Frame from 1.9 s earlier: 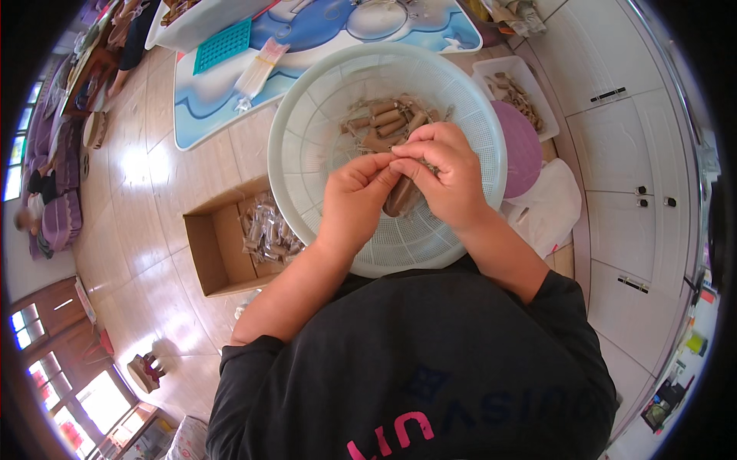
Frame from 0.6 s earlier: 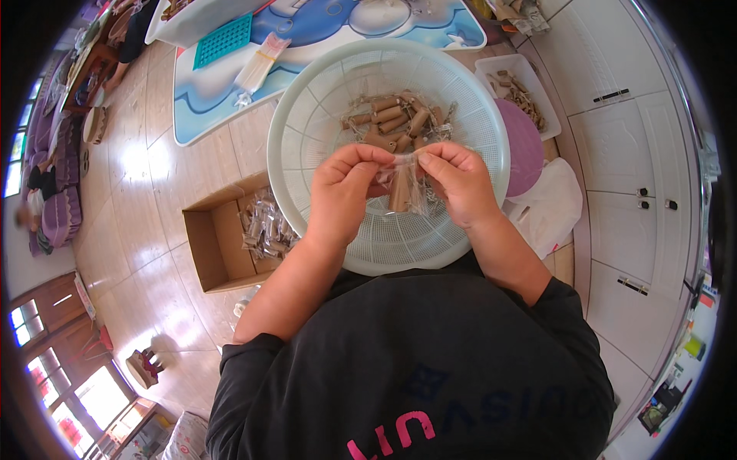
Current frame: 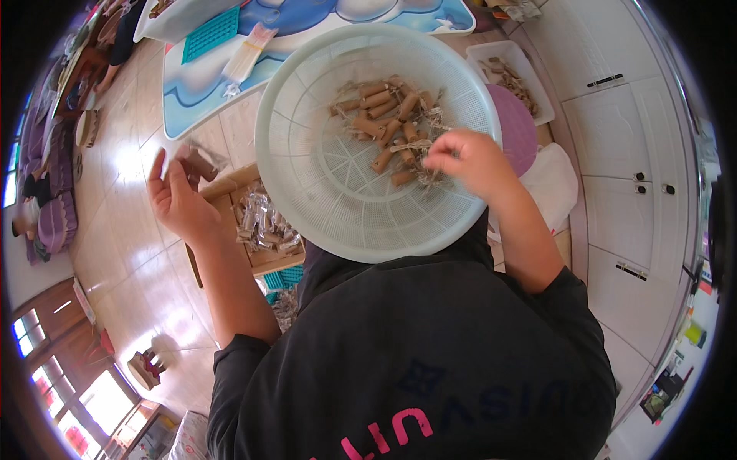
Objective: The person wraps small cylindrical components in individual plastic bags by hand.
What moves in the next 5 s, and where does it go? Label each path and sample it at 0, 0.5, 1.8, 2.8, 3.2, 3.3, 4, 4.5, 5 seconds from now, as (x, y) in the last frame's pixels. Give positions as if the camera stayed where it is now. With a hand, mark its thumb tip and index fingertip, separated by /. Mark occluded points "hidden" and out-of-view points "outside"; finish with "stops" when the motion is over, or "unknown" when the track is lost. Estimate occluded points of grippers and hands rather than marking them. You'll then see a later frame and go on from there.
brown cylindrical component with tassel: (409, 158) (416, 159) (405, 170) (419, 162) (399, 142) (403, 149) (410, 146) (395, 158) (399, 153)
small clear plastic bag: hidden hidden hidden hidden hidden hidden hidden (230, 77) (215, 96)
left hand: (181, 161)/(171, 150) (250, 153)/(245, 136) (391, 156)/(395, 157) (423, 185)/(421, 152) (380, 139)/(394, 132) (379, 136)/(398, 137) (391, 155)/(378, 124) (229, 76)/(219, 84) (204, 96)/(203, 96)
right hand: (436, 157)/(436, 150) (439, 152)/(438, 157) (414, 162)/(418, 152) (445, 128)/(450, 122) (434, 160)/(437, 156) (429, 162)/(430, 158) (425, 152)/(421, 136) (413, 160)/(408, 148) (417, 155)/(413, 140)

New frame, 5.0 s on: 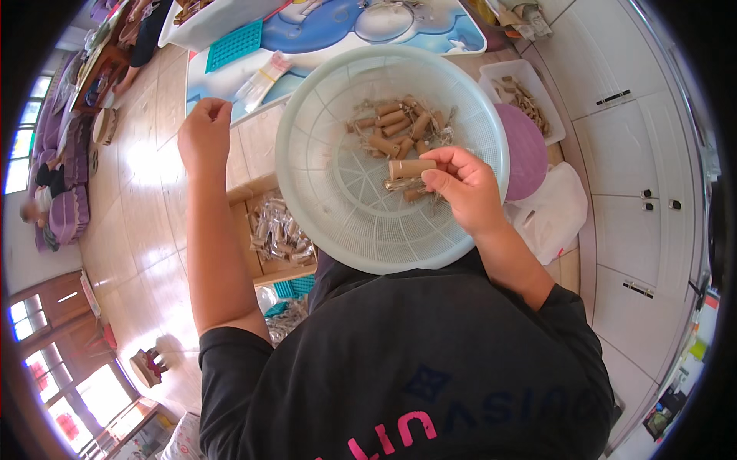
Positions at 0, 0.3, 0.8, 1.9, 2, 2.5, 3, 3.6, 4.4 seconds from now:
brown cylindrical component with tassel: (411, 169) (452, 144) (445, 147) (410, 181) (411, 184) (412, 182) (413, 191) (407, 183) (404, 186)
small clear plastic bag: (237, 106) (360, 171) (390, 186) (401, 198) (403, 200) (402, 201) (402, 204) (397, 199) (407, 188)
left hand: (227, 105)/(226, 106) (338, 148)/(335, 151) (373, 174)/(367, 176) (409, 189)/(408, 177) (410, 195)/(411, 180) (404, 186)/(407, 178) (407, 189)/(413, 184) (399, 180)/(406, 176) (401, 179)/(404, 165)
right hand: (427, 172)/(424, 158) (463, 157)/(468, 136) (458, 159)/(462, 138) (438, 179)/(441, 167) (439, 174)/(443, 161) (431, 190)/(433, 175) (423, 202)/(424, 181) (419, 190)/(423, 171) (437, 163)/(432, 155)

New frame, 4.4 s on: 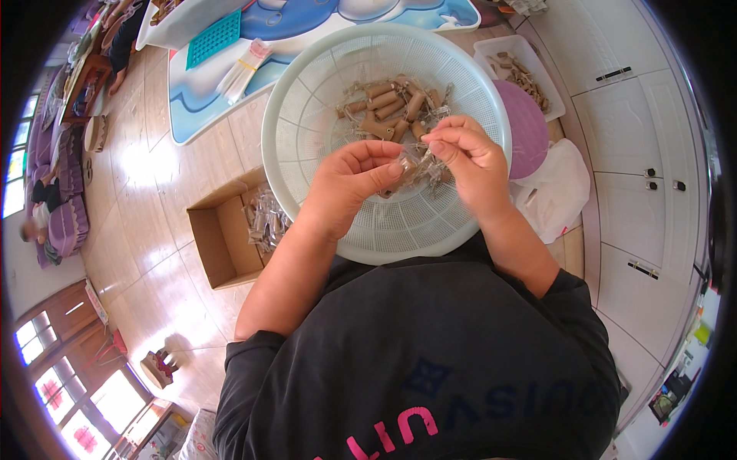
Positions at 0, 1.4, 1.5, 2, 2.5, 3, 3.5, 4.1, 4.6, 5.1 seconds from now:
brown cylindrical component with tassel: (400, 171) (394, 189) (392, 188) (383, 189) (397, 179) (402, 177) (397, 184) (385, 179) (403, 171) (413, 168)
small clear plastic bag: (403, 174) (397, 188) (395, 187) (390, 183) (400, 181) (406, 184) (407, 182) (389, 164) (403, 166) (414, 159)
left hand: (395, 165)/(398, 150) (385, 156)/(391, 161) (383, 155)/(390, 160) (384, 152)/(390, 158) (406, 182)/(396, 142) (408, 185)/(402, 147) (403, 179)/(397, 171) (398, 165)/(384, 144) (389, 160)/(388, 151) (394, 154)/(398, 156)
right hand: (433, 146)/(427, 138) (423, 165)/(420, 151) (421, 172)/(417, 156) (422, 162)/(423, 146) (437, 143)/(440, 142) (446, 150)/(453, 148) (444, 154)/(449, 151) (408, 174)/(406, 168) (422, 156)/(419, 149) (443, 149)/(436, 146)

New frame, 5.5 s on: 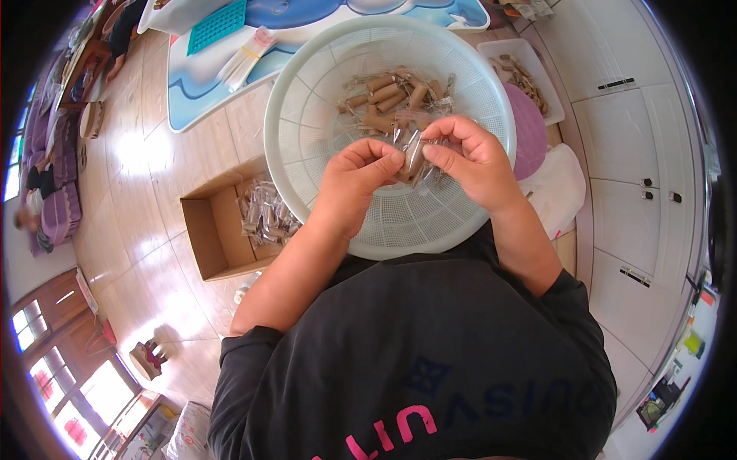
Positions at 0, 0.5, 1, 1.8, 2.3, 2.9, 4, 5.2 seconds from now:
brown cylindrical component with tassel: (411, 163) (408, 168) (405, 171) (404, 173) (407, 181) (403, 176) (406, 174) hidden
small clear plastic bag: (413, 155) (412, 164) (409, 165) (409, 165) (413, 174) (407, 170) (410, 167) hidden
left hand: (395, 156)/(396, 156) (397, 142)/(401, 141) (391, 141)/(400, 134) (396, 146)/(404, 138) (403, 157)/(409, 148) (386, 146)/(391, 138) (378, 149)/(382, 142) (426, 156)/(426, 150)
right hand: (432, 146)/(426, 140) (424, 152)/(418, 141) (424, 131)/(423, 118) (435, 125)/(436, 119) (436, 113)/(436, 115) (423, 146)/(421, 144) (427, 134)/(423, 137) (454, 130)/(449, 145)

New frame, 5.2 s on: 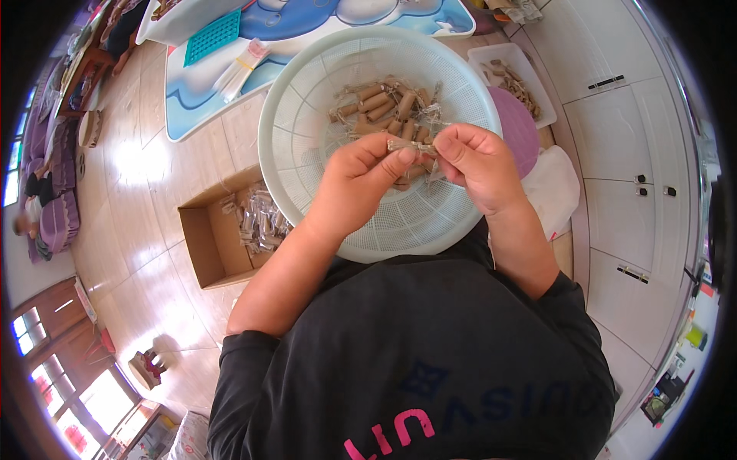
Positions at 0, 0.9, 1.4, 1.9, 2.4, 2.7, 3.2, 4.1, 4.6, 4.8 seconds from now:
brown cylindrical component with tassel: (411, 164) (408, 166) (392, 166) (406, 160) (408, 153) (422, 132) (414, 141) (423, 139) (407, 167) (392, 183)
small clear plastic bag: hidden hidden hidden hidden hidden hidden (212, 87) (380, 171) (392, 175) (390, 187)
left hand: (414, 160)/(415, 154) (391, 153)/(398, 149) (407, 169)/(407, 155) (393, 168)/(397, 149) (384, 154)/(383, 132) (226, 77)/(202, 76) (204, 92)/(198, 87) (365, 168)/(359, 166) (389, 187)/(387, 173) (397, 186)/(399, 177)
right hand: (441, 134)/(437, 149) (434, 166)/(426, 143) (419, 175)/(408, 148) (425, 162)/(421, 146) (429, 149)/(423, 142) (448, 133)/(434, 129) (439, 139)/(426, 135) (442, 148)/(444, 126) (428, 164)/(423, 147) (415, 175)/(408, 157)

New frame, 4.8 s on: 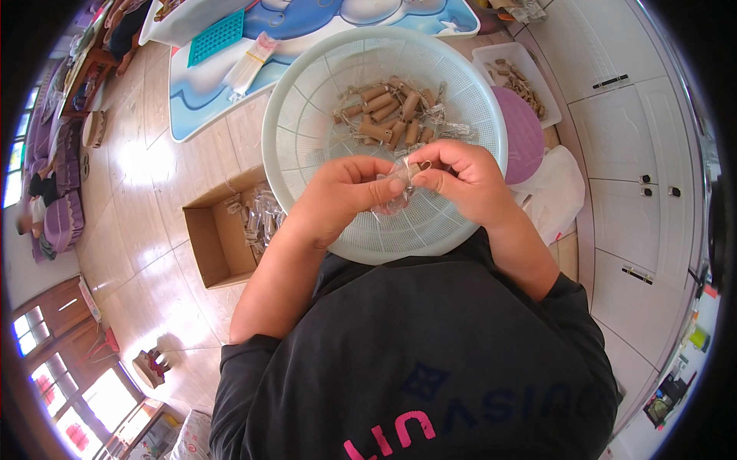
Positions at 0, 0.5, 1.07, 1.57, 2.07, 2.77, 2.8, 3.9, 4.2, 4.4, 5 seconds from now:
small clear plastic bag: (395, 187) (396, 171) (402, 178) (407, 173) (397, 177) (395, 182) (397, 180) hidden hidden hidden hidden
brown cylindrical component with tassel: hidden hidden hidden hidden hidden hidden hidden (425, 156) (418, 170) (413, 172) (417, 164)
left hand: (402, 187)/(404, 178) (395, 167)/(395, 157) (394, 155)/(403, 147) (397, 161)/(406, 154) (380, 157)/(384, 150) (375, 165)/(385, 158) (375, 164)/(385, 157) (215, 171)/(207, 161) (392, 161)/(394, 127) (403, 162)/(403, 149) (423, 182)/(416, 149)
right hand: (421, 176)/(413, 158) (418, 179)/(411, 164) (427, 154)/(428, 141) (489, 98)/(479, 97) (415, 156)/(413, 154) (415, 153)/(411, 156) (415, 153)/(411, 156) (433, 150)/(432, 153) (431, 159)/(429, 164) (428, 167)/(424, 169) (444, 132)/(438, 143)

